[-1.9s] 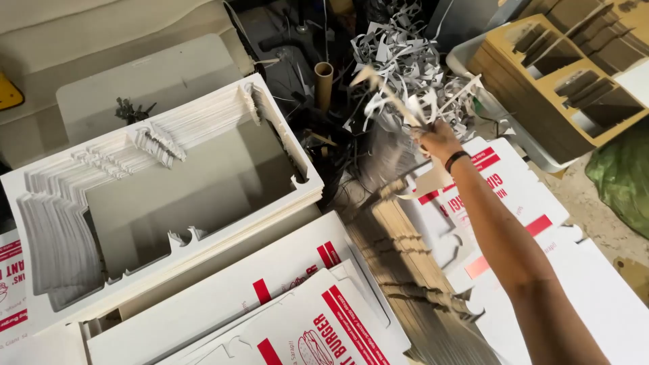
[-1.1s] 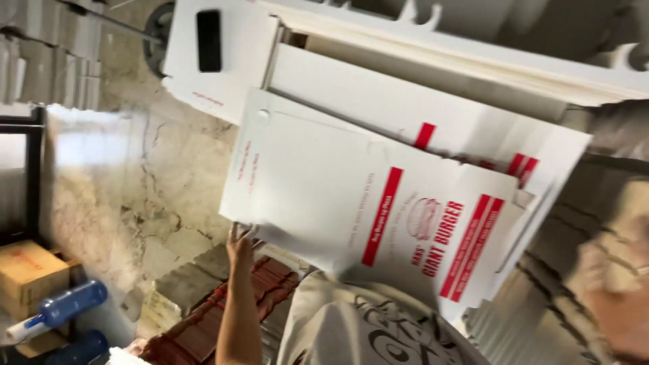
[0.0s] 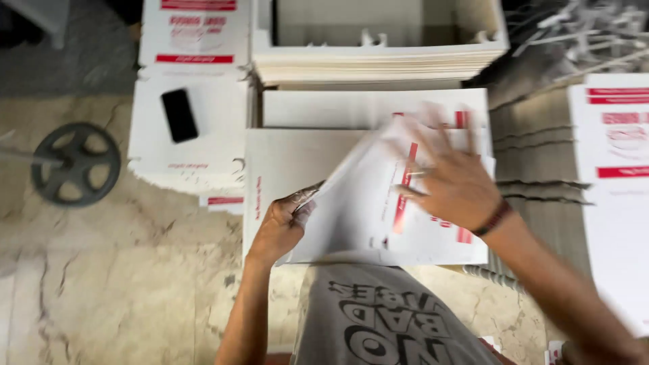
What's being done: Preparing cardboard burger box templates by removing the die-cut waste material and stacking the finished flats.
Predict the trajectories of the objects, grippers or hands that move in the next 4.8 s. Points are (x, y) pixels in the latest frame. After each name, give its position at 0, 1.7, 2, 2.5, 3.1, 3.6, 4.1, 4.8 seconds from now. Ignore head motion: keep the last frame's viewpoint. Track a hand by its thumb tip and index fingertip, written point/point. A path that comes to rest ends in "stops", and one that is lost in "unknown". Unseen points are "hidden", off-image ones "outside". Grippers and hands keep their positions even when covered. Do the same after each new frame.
white and red burger box flats: (383, 193) (618, 209) (621, 208) (625, 206) (630, 203) stops
white and red burger box flats: hidden (348, 192) (348, 192) (383, 195) (357, 197) (357, 189) (362, 178) (361, 176)
left hand: (310, 207)/(321, 188) (294, 213)/(294, 198) (315, 177)/(314, 164) (255, 256)/(261, 242) (254, 252)/(249, 239) (255, 242)/(248, 234) (249, 228)/(245, 229) (457, 204)/(450, 168)
right hand: (395, 192)/(386, 142) (641, 311)/outside (626, 307)/(642, 332) (491, 268)/(502, 264) (475, 242)/(474, 248) (496, 232)/(483, 225) (477, 225)/(468, 225) (475, 232)/(479, 248)

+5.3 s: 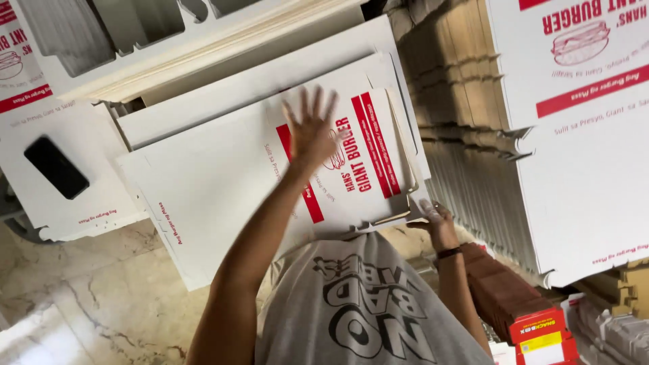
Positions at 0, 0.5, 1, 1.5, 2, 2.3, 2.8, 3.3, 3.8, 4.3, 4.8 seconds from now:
white and red burger box flats: (274, 174) (276, 181) (273, 185) (271, 185) (273, 183) (274, 182) (275, 183) (275, 178) (277, 176) (274, 173) (292, 157)
white die-cut cardboard waste frame: (411, 147) (412, 148) (410, 144) (406, 133) (411, 129) (406, 124) (409, 130) (416, 132) (418, 129) (407, 146) (383, 214)
left hand: (343, 136)/(336, 95) (339, 124)/(328, 80) (353, 149)/(377, 116) (350, 148)/(373, 117) (348, 154)/(362, 120) (345, 151)/(360, 116) (347, 153)/(359, 118) (337, 187)/(338, 152) (336, 189)/(339, 151) (315, 199)/(337, 185) (294, 230)/(331, 221)
right hand: (423, 202)/(422, 199) (394, 132)/(409, 148) (395, 126)/(409, 139) (375, 98)/(385, 114) (367, 72)/(377, 67) (355, 89)/(371, 77) (334, 63)/(362, 66) (364, 86)/(365, 69) (369, 74)/(359, 60) (452, 180)/(473, 185) (339, 226)/(338, 234)

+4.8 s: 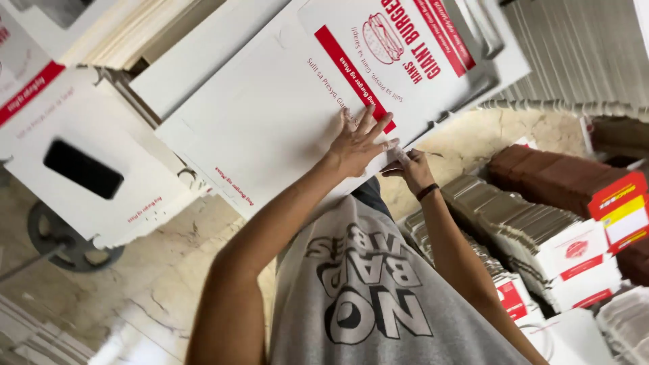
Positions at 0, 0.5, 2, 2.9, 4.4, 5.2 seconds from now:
white and red burger box flats: (324, 91) (328, 90) (333, 95) (311, 133) (337, 153) (364, 192)
white die-cut cardboard waste frame: (441, 124) (414, 141) (404, 153) (346, 182) (395, 191) (411, 225)
left hand: (356, 166)/(395, 143) (375, 149)/(401, 126) (335, 166)/(357, 133) (263, 211)/(291, 180) (296, 87)/(286, 84) (383, 164)/(386, 129)
right hand: (397, 152)/(397, 161) (384, 157)/(385, 156) (379, 160)/(381, 180) (275, 233)/(277, 250) (338, 227)/(335, 220) (349, 243)/(357, 225)

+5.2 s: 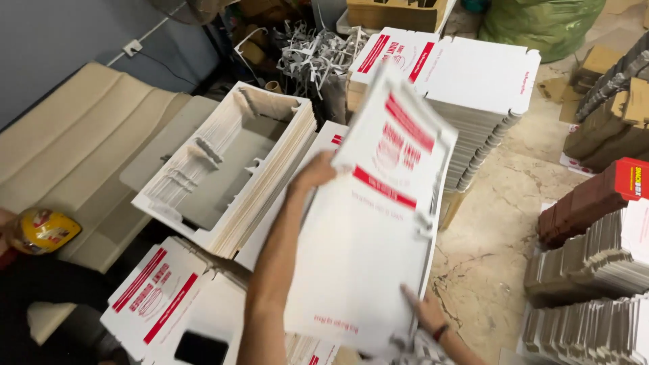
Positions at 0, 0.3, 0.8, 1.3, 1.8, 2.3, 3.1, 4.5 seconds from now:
white and red burger box flats: (373, 218) (306, 134) (328, 216) (347, 213) (340, 212) (341, 229) (338, 216) (335, 206)
white die-cut cardboard waste frame: (431, 238) (422, 122) (283, 168) (302, 192) (299, 190) (301, 205) (310, 186) (384, 223)
left hand: (349, 168)/(347, 163) (181, 169)/(173, 148) (304, 318)/(300, 310) (351, 325)/(347, 326) (338, 232)/(320, 226) (382, 169)/(368, 148) (410, 168)/(385, 157) (401, 180)/(388, 159)
right hand: (404, 285)/(408, 279) (421, 193)/(420, 195) (337, 136)/(336, 128) (325, 149)/(316, 143) (367, 157)/(371, 150) (368, 146)/(376, 142) (393, 152)/(405, 149) (410, 164)/(421, 177)

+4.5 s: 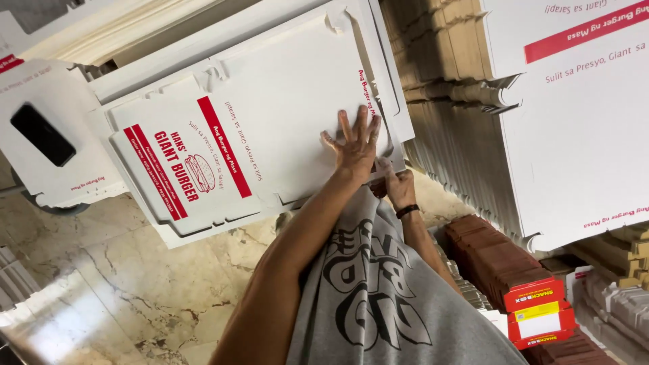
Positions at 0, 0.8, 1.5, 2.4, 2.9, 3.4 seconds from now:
white and red burger box flats: (251, 130) (258, 127) (292, 130) (298, 121) (309, 126) (270, 141)
white die-cut cardboard waste frame: (279, 203) (354, 184) (306, 206) (302, 210) (306, 211) (288, 215)
left hand: (358, 160)/(375, 118) (351, 159)/(361, 123) (266, 198)/(277, 154) (221, 177)/(212, 151) (194, 216)/(196, 204) (173, 231)/(178, 227)
right hand: (381, 161)/(374, 184) (384, 165)/(378, 164) (281, 206)/(287, 199) (294, 204)/(294, 201) (293, 207)/(295, 203) (394, 161)/(416, 154)

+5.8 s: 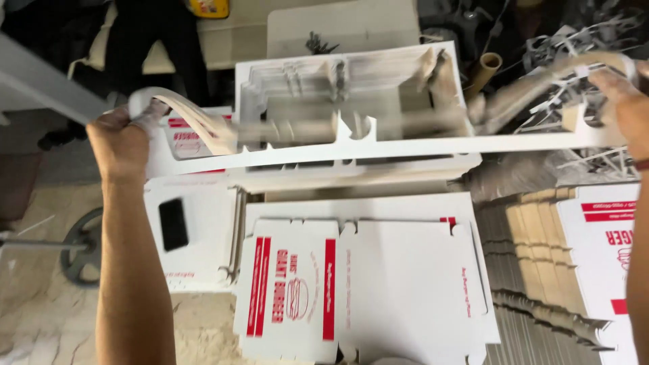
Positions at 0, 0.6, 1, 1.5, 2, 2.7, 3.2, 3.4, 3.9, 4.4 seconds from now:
white and red burger box flats: (357, 289) (357, 289) (357, 289) (357, 289) (357, 289) (362, 285) (361, 307) (362, 307) (316, 304) (415, 294)
white die-cut cardboard waste frame: (360, 137) (347, 104) (348, 105) (344, 105) (360, 146) stops
left hand: (160, 101)/(156, 119) (239, 149)/(228, 167) (256, 97)/(248, 59) (272, 70)/(272, 55) unknown
right hand: (599, 73)/(598, 73) (473, 139)/(485, 149) (427, 166)/(433, 133) (418, 183)/(417, 182) (375, 167)/(387, 141) (456, 302)/(481, 291) (457, 301)/(466, 313) (464, 324)/(459, 310) outside/(479, 350) outside

